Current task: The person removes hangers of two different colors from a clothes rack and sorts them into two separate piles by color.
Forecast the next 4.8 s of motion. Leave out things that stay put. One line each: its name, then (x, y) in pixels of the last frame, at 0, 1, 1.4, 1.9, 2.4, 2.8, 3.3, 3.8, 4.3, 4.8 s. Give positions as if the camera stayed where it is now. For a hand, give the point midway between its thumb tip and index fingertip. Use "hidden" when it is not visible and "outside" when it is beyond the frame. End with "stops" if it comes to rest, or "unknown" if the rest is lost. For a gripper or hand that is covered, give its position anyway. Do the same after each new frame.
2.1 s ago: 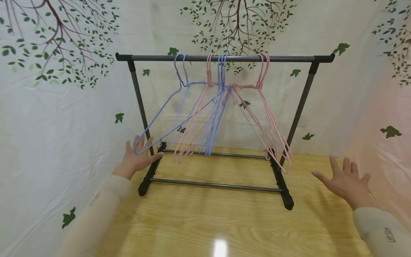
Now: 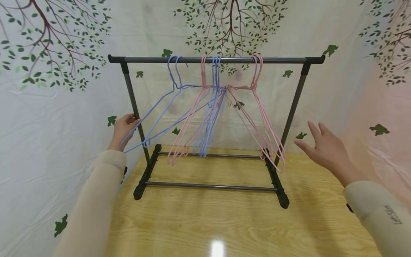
pink wire hanger: (257, 115) (257, 115) (257, 115) (259, 112) (257, 113) (255, 116) (258, 116) (262, 113) (264, 121) (271, 133)
right hand: (303, 131) (272, 113) (267, 116) (269, 116) (269, 113) (263, 115) (269, 114) (273, 113) (277, 126) (287, 146)

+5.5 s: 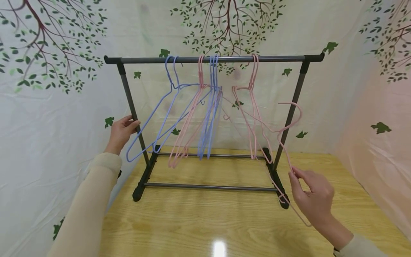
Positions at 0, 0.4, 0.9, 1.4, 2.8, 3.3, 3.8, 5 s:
pink wire hanger: (268, 148) (272, 164) (276, 189) (286, 189) (322, 183) (355, 161) (358, 176) hidden
right hand: (291, 170) (296, 183) (296, 196) (308, 203) (348, 200) (388, 188) (383, 189) unknown

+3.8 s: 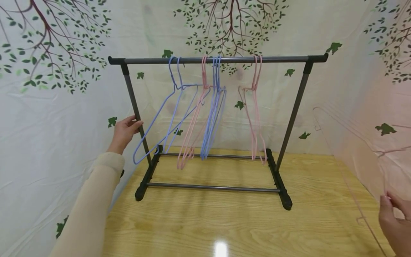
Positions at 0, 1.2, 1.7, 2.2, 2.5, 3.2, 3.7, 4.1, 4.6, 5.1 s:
pink wire hanger: (362, 177) hidden (328, 198) stops
pink wire hanger: (255, 114) (255, 114) (255, 114) (255, 114) (255, 114) (255, 114) (255, 114) (255, 114) (258, 114) (265, 111)

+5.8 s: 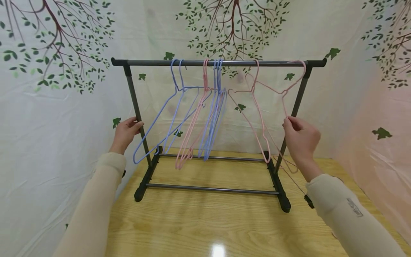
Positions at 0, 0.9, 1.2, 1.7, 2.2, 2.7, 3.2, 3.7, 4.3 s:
pink wire hanger: (277, 114) (288, 128) (296, 131) (312, 136) (340, 145) (354, 165) (337, 183) (321, 189) (321, 189)
right hand: (286, 117) (301, 138) (311, 144) (331, 150) (365, 162) (375, 177) (345, 194) (333, 194) (333, 193)

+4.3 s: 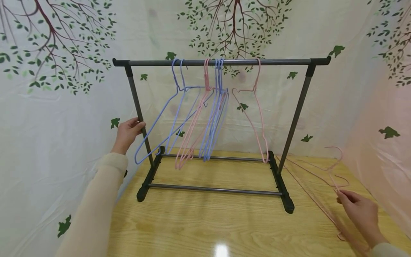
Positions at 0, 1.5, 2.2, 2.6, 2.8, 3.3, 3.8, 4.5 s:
pink wire hanger: (252, 115) (252, 115) (252, 115) (252, 115) (252, 115) (252, 115) (256, 115) (268, 107)
right hand: (338, 193) (339, 181) (313, 139) (294, 121) (284, 114) (258, 108) (263, 109) (274, 103)

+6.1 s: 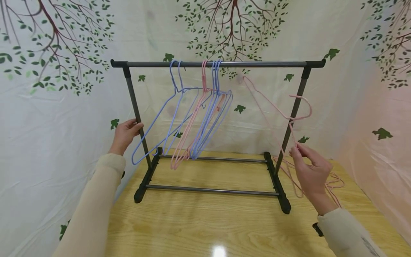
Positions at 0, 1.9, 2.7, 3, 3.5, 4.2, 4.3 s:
pink wire hanger: (281, 133) (342, 183) (316, 191) (316, 191) (318, 189) (324, 195) (324, 195)
right hand: (295, 145) (360, 190) (326, 195) (325, 194) (331, 190) (336, 192) (338, 192)

